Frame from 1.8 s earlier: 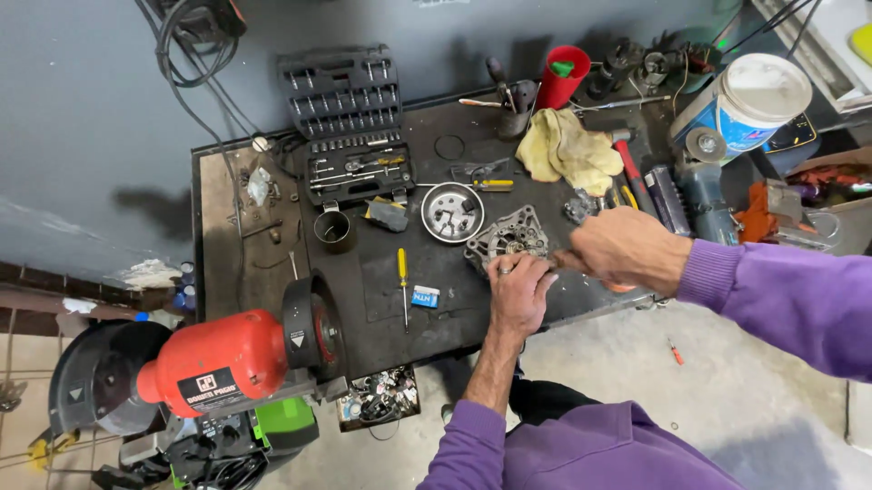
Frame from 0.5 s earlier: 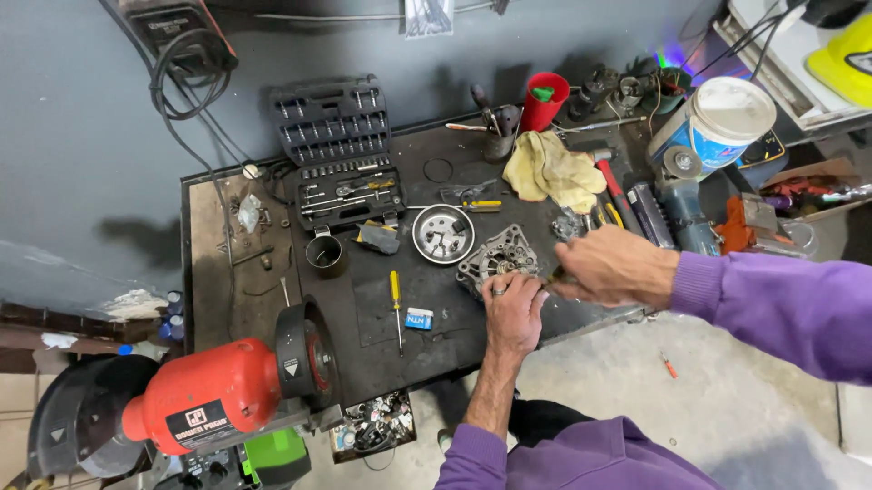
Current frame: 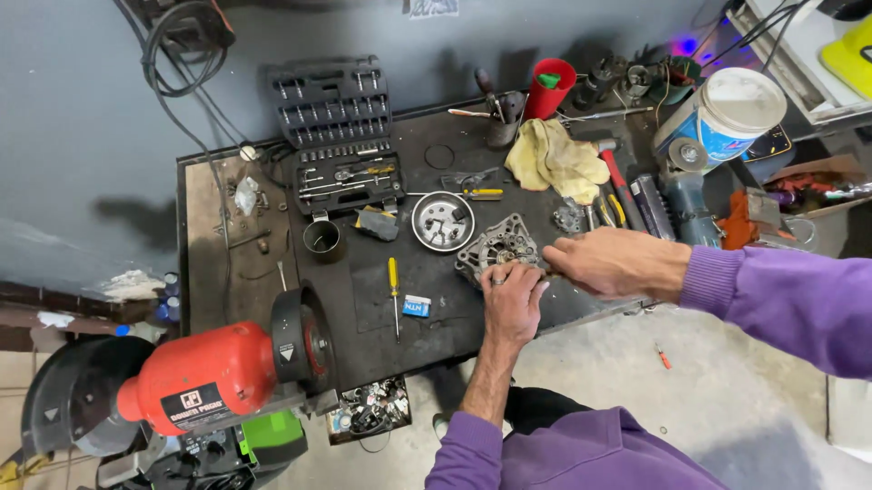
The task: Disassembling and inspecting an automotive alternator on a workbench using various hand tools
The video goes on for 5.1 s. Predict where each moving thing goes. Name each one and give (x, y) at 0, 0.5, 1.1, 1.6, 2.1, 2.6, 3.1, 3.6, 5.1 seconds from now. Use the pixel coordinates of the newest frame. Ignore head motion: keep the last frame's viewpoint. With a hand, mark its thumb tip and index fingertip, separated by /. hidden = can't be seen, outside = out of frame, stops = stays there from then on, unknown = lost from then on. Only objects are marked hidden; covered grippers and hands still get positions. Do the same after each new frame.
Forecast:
yellow and black nut driver: (550, 269) (550, 277) (548, 273) hidden hidden hidden (563, 264) (571, 251) (565, 249)
ratchet wrench with yellow handle: (362, 173) (362, 173) (362, 173) (362, 173) (362, 173) (362, 173) (362, 173) (358, 164) (594, 230)
left hand: (548, 285)/(542, 280) (549, 286)/(543, 279) (548, 284)/(542, 278) (551, 284)/(545, 278) (552, 280)/(545, 276) (548, 283)/(546, 275) (551, 270)/(550, 267) (553, 260)/(551, 257) (552, 272)/(550, 263)
right hand: (559, 282)/(565, 266) (547, 277)/(583, 272) (558, 284)/(564, 266) (573, 278)/(571, 269) (570, 266)/(577, 267) (555, 295)/(570, 282) (388, 165)/(389, 155) (374, 167)/(378, 164) (588, 238)/(613, 247)

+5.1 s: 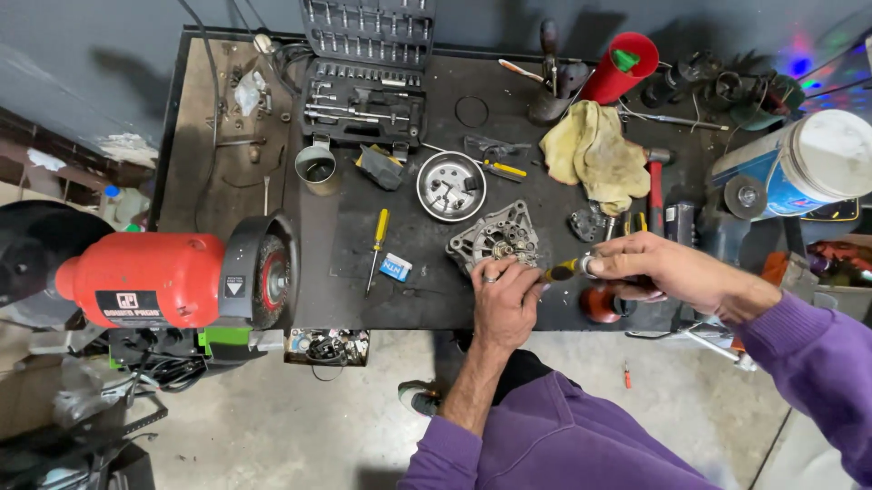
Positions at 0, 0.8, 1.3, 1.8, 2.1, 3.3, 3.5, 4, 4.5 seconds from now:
yellow and black nut driver: (560, 272) (560, 281) (553, 283) (562, 275) (566, 273) (510, 269) (500, 275) (493, 279) (502, 271)
ratchet wrench with yellow handle: (599, 264) (595, 276) (545, 206) (620, 185) (627, 187) (550, 260) (533, 236) (493, 179) hidden
left hand: (540, 284)/(542, 274) (537, 285)/(538, 278) (516, 301)/(478, 221) (522, 296)/(470, 222) (523, 295)/(471, 222) (517, 288)/(442, 231) (517, 287)/(442, 232) (521, 295)/(443, 231) (524, 291)/(452, 235)
right hand: (590, 270)/(613, 289) (585, 316)/(594, 264) (569, 262)/(569, 263) (571, 306)/(596, 257) (569, 299)/(597, 256) (520, 290)/(536, 252) (511, 295)/(526, 256) (510, 271)/(507, 257) (531, 307)/(534, 246)

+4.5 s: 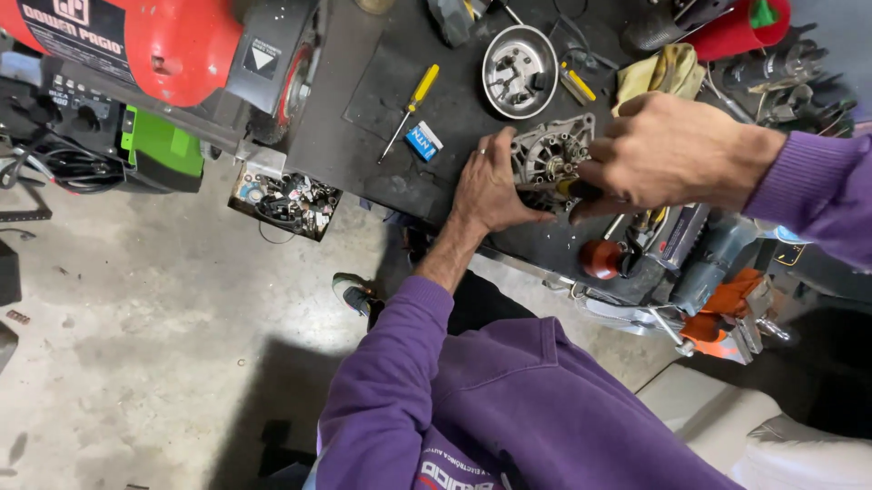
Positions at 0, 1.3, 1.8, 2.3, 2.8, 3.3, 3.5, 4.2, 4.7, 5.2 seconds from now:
yellow and black nut driver: (572, 188) (607, 114) (597, 106) (594, 117) (582, 120) (584, 111) (588, 109) (600, 104) (665, 143) (641, 151)
ratchet wrench with yellow handle: hidden (668, 107) outside outside outside outside outside outside (832, 36) hidden
left hand: (553, 221)/(508, 130) (568, 214)/(522, 128) (568, 213)/(525, 128) (568, 214)/(524, 126) (566, 216)/(525, 126) (568, 212)/(521, 129) stops
right hand: (592, 237)/(620, 173) (616, 139)/(644, 108) (621, 123)/(641, 87) (620, 138)/(642, 95) (608, 120)/(620, 104) (607, 143)/(635, 81) (601, 145)/(641, 89) (615, 139)/(624, 101) (680, 173)/(708, 139) (655, 178)/(691, 133)

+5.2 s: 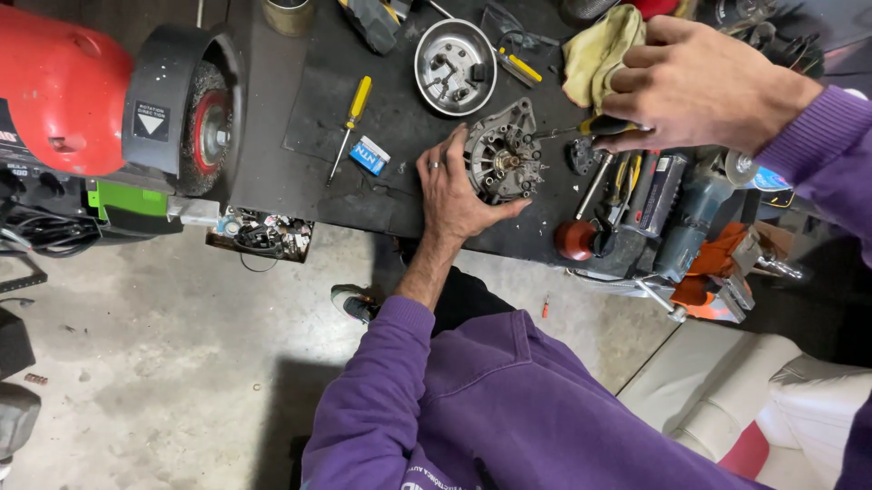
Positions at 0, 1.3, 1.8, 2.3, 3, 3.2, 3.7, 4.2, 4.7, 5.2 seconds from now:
yellow and black nut driver: (589, 127) hidden hidden (575, 135) (540, 128) stops
ratchet wrench with yellow handle: hidden hidden hidden (605, 163) (544, 184) (580, 189) stops
dark alternator rectifier plate: (583, 155) (583, 155) (583, 155) (583, 155) (583, 155) (583, 155) (595, 140) (617, 132) (568, 118) (522, 134)
left hand: (530, 203)/(462, 130) (540, 198)/(464, 136) (536, 195)/(465, 129) (536, 202)/(481, 121) (521, 202)/(485, 105) (522, 206)/(486, 106) (522, 206)/(488, 107) (525, 202)/(483, 106) (502, 215)/(447, 102) (504, 173)/(487, 130)
right hand: (605, 153)/(634, 101) (573, 150)/(611, 114) unknown

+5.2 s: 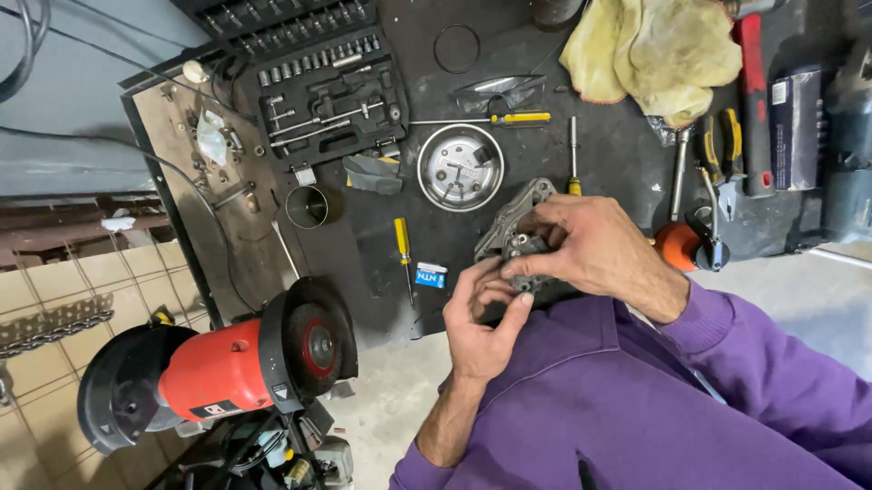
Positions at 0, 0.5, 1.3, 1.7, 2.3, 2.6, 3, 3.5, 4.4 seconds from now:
grey metal alternator: (518, 231) (518, 231) (518, 231) (543, 233) (541, 231) (541, 233) (541, 232) stops
dark alternator rectifier plate: (526, 259) (514, 257) (541, 245) (548, 242) (545, 241) (545, 242) (545, 240) stops
left hand: (528, 295)/(498, 258) (510, 273)/(485, 246) (517, 257)/(500, 242) (522, 258)/(504, 243) (522, 253)/(508, 240) (521, 254)/(508, 240) (520, 252)/(511, 239) stops
right hand: (505, 266)/(522, 235) (517, 251)/(509, 233) (576, 222)/(583, 192) (569, 253)/(571, 211) (562, 263)/(567, 213) (561, 263)/(568, 216) (559, 261)/(569, 217) (556, 258)/(569, 217) (564, 252)/(551, 235)

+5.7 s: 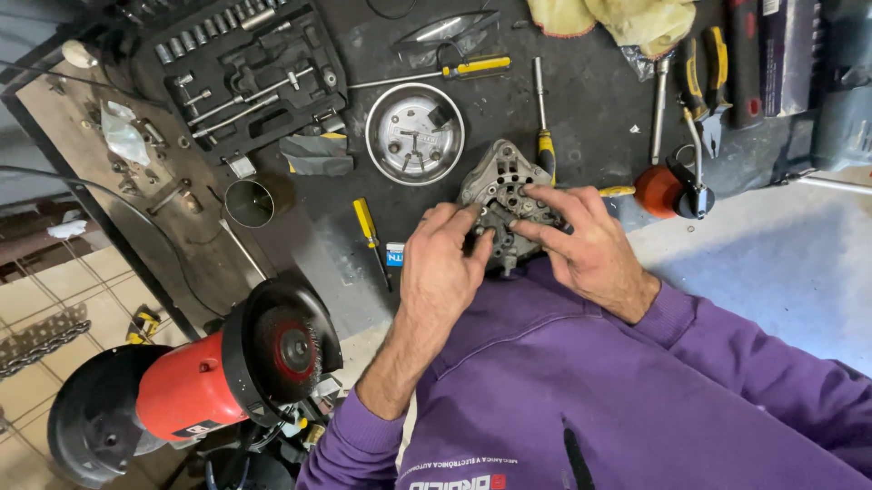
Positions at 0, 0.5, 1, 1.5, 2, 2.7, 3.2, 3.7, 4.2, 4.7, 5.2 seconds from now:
left hand: (490, 234)/(482, 212) (488, 234)/(473, 205) (490, 228)/(474, 200) (491, 240)/(460, 198) (488, 246)/(461, 205) (405, 169)/(401, 165) (397, 197)/(390, 191) (397, 225)/(395, 221) (423, 175)/(411, 178) (423, 163)/(419, 170) (420, 162)/(404, 158)
right hand: (543, 233)/(518, 227) (534, 229)/(519, 215) (534, 227)/(537, 189) (549, 225)/(551, 188) (559, 227)/(562, 190) (591, 222)/(598, 188) (480, 144)/(475, 127) (433, 141)/(424, 125) (435, 135)/(447, 118) (449, 134)/(451, 114) (472, 124)/(464, 97)

